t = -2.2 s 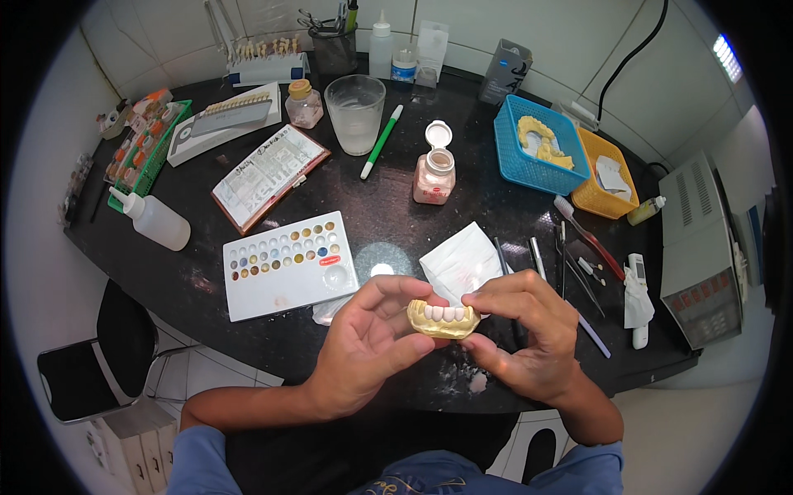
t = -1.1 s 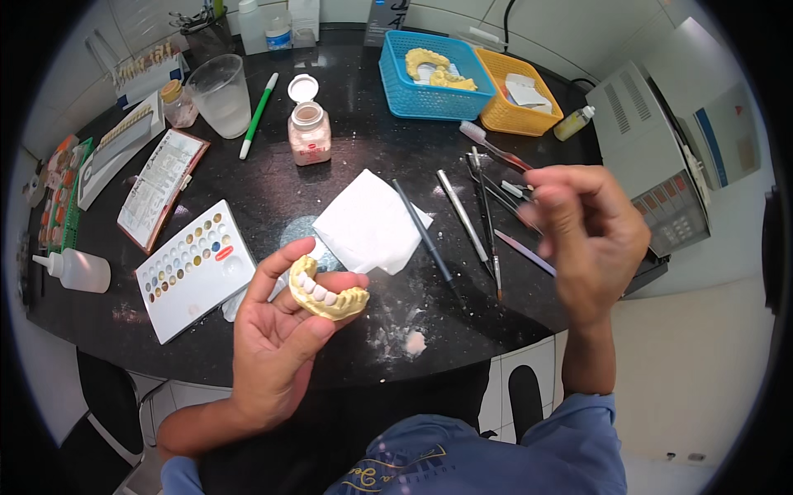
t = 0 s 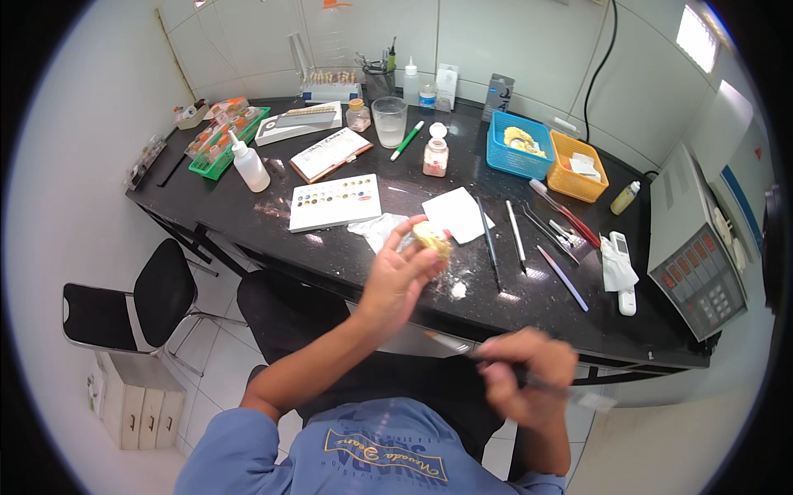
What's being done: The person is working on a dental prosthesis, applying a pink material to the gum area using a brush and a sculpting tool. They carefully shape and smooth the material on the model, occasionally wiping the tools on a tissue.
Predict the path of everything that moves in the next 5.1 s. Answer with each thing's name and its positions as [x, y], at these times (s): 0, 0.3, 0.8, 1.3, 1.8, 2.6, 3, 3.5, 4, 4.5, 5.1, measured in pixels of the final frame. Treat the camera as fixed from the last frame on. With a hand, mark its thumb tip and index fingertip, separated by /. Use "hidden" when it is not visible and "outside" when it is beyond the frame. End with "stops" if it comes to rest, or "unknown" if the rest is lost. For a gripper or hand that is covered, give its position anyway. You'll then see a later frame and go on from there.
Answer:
yellow dental model with white teeth: [432, 239] [449, 239] [434, 263] [372, 280] [381, 207] [428, 207] [426, 233] [429, 226] [425, 229] [421, 231] [417, 232]
black-handled paintbrush: [514, 369] [468, 386] [513, 286] [386, 140] [470, 335] [417, 391] [477, 411] [395, 337] hidden hidden [661, 314]
left hand: [433, 253]/[424, 218] [454, 255]/[444, 218] [436, 282]/[427, 243] [377, 301]/[362, 254] [381, 213]/[369, 188] [430, 217]/[417, 190] [431, 244]/[417, 206] [428, 240]/[422, 204] [405, 220]/[407, 191] [419, 235]/[409, 204] [418, 236]/[407, 205]
right hand: [494, 358]/[495, 346] [447, 372]/[438, 361] [486, 297]/[473, 273] [367, 149]/[365, 141] [444, 330]/[446, 314] [414, 382]/[409, 375] [451, 382]/[461, 387] [382, 359]/[388, 346] [153, 334]/[161, 327] [182, 432]/[170, 422] [651, 331]/[657, 317]

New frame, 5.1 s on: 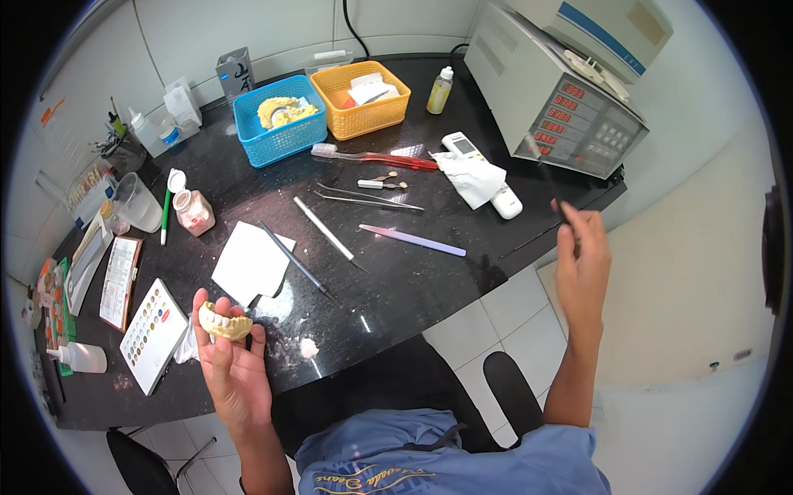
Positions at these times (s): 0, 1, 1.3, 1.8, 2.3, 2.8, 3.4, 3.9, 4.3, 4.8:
yellow dental model with white teeth: [224, 323] [226, 324] [227, 319] [230, 324] [231, 320] [234, 320] [225, 313] [240, 318] [247, 320] [254, 313]
black-handled paintbrush: [555, 198] [528, 188] [529, 191] [529, 191] [529, 191] [481, 266] [337, 434] [321, 355] [325, 354] [340, 331]
crumpled white tissue: [472, 177] [472, 177] [405, 154] [391, 162] [390, 155] stops
red toothbrush: [375, 157] [375, 157] [375, 157] [327, 142] [319, 166] stops
left hand: [222, 340]/[200, 295] [222, 340]/[201, 295] [223, 338]/[202, 293] [226, 342]/[203, 297] [228, 341]/[206, 293] [237, 342]/[216, 292] [230, 328]/[208, 290] [234, 334]/[227, 294] [232, 336]/[240, 294] [243, 328]/[245, 286]
right hand: [557, 232]/[555, 210] [507, 198]/[518, 173] [412, 157]/[409, 144] [375, 112]/[369, 92] [545, 173]/[544, 162] [561, 200]/[559, 187] [325, 422]/[313, 425] [344, 374]/[341, 352] [345, 367]/[349, 344] [361, 349]/[374, 324]

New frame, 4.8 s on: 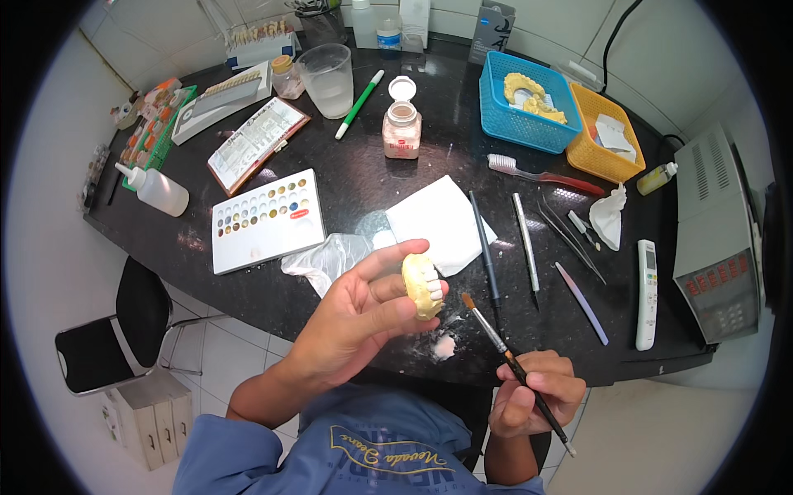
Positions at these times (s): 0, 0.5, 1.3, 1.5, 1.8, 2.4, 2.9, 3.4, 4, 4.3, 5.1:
yellow dental model with white teeth: [423, 286] [401, 278] [405, 272] [405, 272] [404, 274] [404, 273] [404, 274] [403, 274] [403, 272] [403, 272] [399, 267]
black-handled paintbrush: [517, 370] [493, 358] [477, 360] [477, 360] [475, 362] [474, 364] [475, 363] [474, 366] [480, 366] [477, 359] [446, 415]
left hand: [413, 302]/[419, 245] [399, 296]/[389, 234] [405, 294]/[380, 230] stops
right hand: [514, 393]/[536, 375] [491, 389]/[515, 375] [478, 384]/[501, 372] [476, 382]/[499, 371] [474, 381]/[496, 372] [473, 381]/[495, 373] [471, 381]/[494, 371] [471, 383]/[494, 373] [477, 383]/[498, 375] [472, 376]/[493, 368] [440, 421]/[447, 410]

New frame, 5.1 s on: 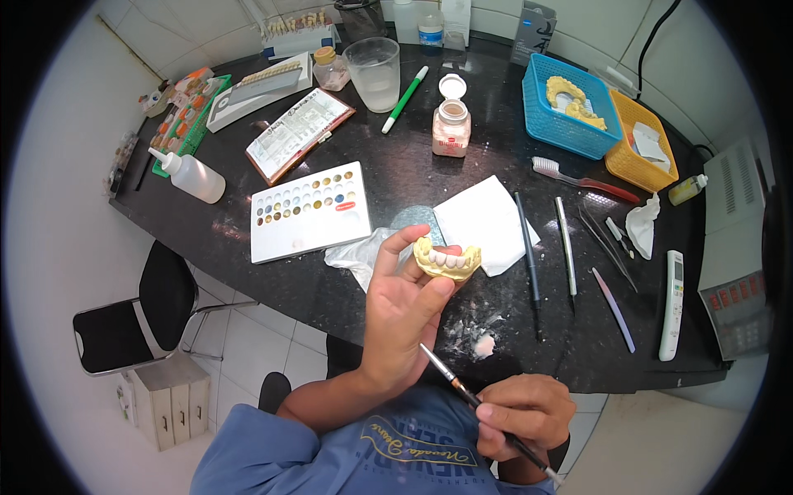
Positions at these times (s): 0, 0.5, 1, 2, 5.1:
yellow dental model with white teeth: [448, 264] [446, 260] [447, 265] [448, 265] [501, 313]
black-handled paintbrush: [486, 412] [527, 363] [520, 354] [523, 352] [558, 298]
right hand: [476, 418]/[487, 408] [529, 386]/[543, 374] [514, 374]/[533, 362] [520, 375]/[537, 360] [532, 316]/[550, 283]

